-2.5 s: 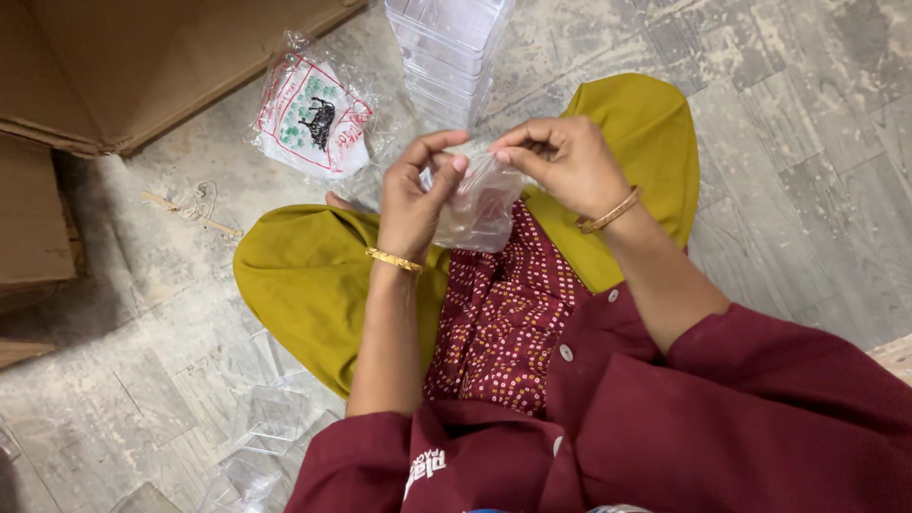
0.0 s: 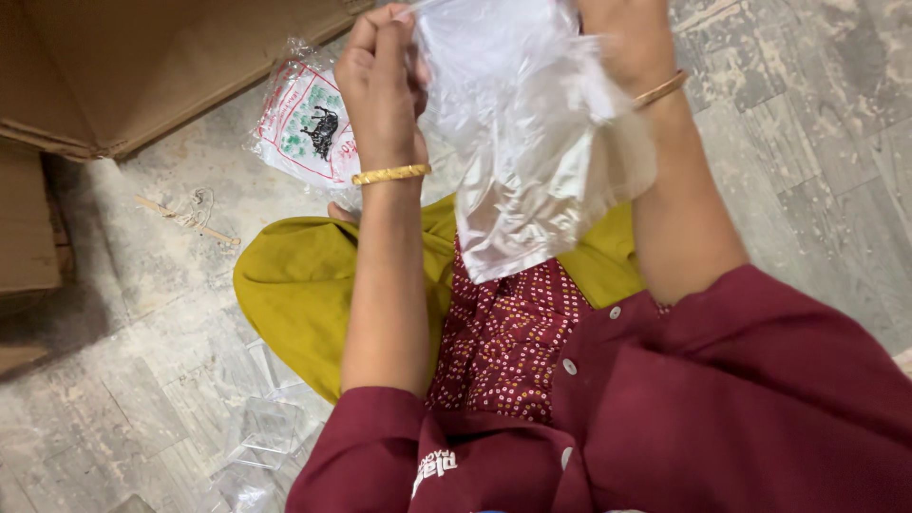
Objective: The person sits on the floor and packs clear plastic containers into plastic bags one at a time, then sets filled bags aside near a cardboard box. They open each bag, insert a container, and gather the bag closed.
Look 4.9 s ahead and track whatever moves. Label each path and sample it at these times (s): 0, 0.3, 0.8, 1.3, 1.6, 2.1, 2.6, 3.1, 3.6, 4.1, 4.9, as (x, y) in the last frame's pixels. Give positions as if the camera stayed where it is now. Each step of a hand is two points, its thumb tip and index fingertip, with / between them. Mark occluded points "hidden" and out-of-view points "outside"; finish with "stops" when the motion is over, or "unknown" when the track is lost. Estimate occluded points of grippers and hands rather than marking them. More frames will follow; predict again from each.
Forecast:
clear plastic bag: (542, 157) (483, 43) (523, 206) hidden hidden hidden hidden hidden hidden hidden hidden
clear plastic container: (487, 40) (486, 63) (522, 245) hidden hidden hidden hidden hidden hidden hidden hidden
printed packet of plastic bags: (314, 125) (314, 125) (314, 125) (314, 123) (316, 122) (349, 152) (360, 157) (366, 158) (367, 159) (381, 172) (382, 164)
left hand: (400, 23)/(410, 20) (411, 50)/(409, 46) (476, 50)/(465, 39) (356, 147)/(356, 148) (347, 155)/(321, 132) (384, 176)/(372, 168) (316, 135)/(308, 141) (333, 159)/(327, 160) (336, 159)/(325, 158) (364, 129)/(323, 137) (411, 203)/(404, 156)
right hand: outside (540, 31)/outside (572, 113)/(543, 79) outside/(614, 9) (591, 12)/(580, 19) (418, 188)/(406, 185) (406, 193)/(395, 179) (394, 181)/(395, 169) (403, 178)/(402, 173) (430, 190)/(430, 187) (438, 186)/(438, 185)

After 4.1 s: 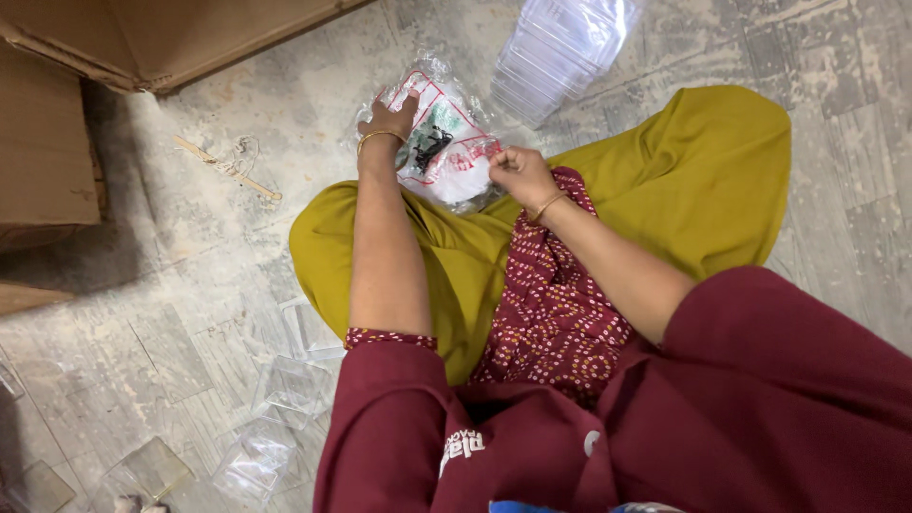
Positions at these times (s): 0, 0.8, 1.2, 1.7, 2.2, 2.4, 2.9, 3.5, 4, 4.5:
printed packet of plastic bags: (435, 140) (438, 131) (439, 131) (394, 115) (400, 123) stops
clear plastic bag: hidden hidden hidden (511, 170) (515, 216) (508, 245) (502, 248) (520, 233) (578, 79) (571, 33)
thin translucent plastic bags: hidden hidden hidden (502, 175) (521, 231) (503, 282) (494, 284) (519, 277) (504, 232) (548, 187)
left hand: (422, 90)/(373, 94) (459, 175)/(458, 125) (468, 180)/(465, 124) (408, 156)/(409, 112) (487, 167)/(492, 188) (505, 192)/(502, 186) (515, 176)/(513, 158) (515, 145)/(522, 155) (519, 78)/(502, 97) outside
right hand: (484, 164)/(484, 161) (494, 161)/(493, 160) (484, 171)/(494, 161) (556, 188)/(554, 177) (503, 299)/(485, 283) (513, 274)/(502, 239) (537, 188)/(537, 176) (575, 156)/(564, 153) outside/(667, 18) unknown

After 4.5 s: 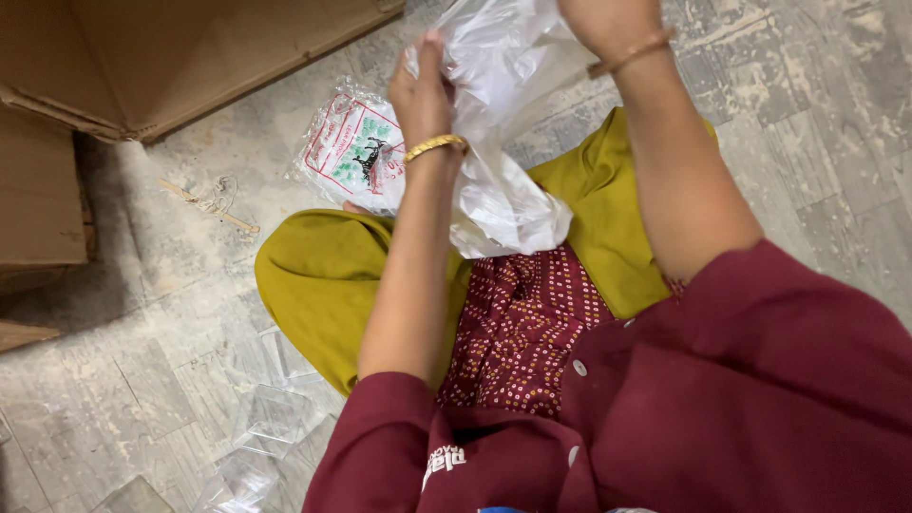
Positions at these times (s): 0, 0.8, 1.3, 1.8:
clear plastic bag: (506, 64) (546, 122) (646, 42) hidden
clear plastic container: hidden (552, 141) (631, 32) hidden
thin translucent plastic bags: (502, 202) (478, 204) (475, 235) (490, 226)
left hand: (433, 39)/(435, 36) (486, 44)/(476, 40) (453, 97)/(470, 106) (437, 86)/(477, 104)

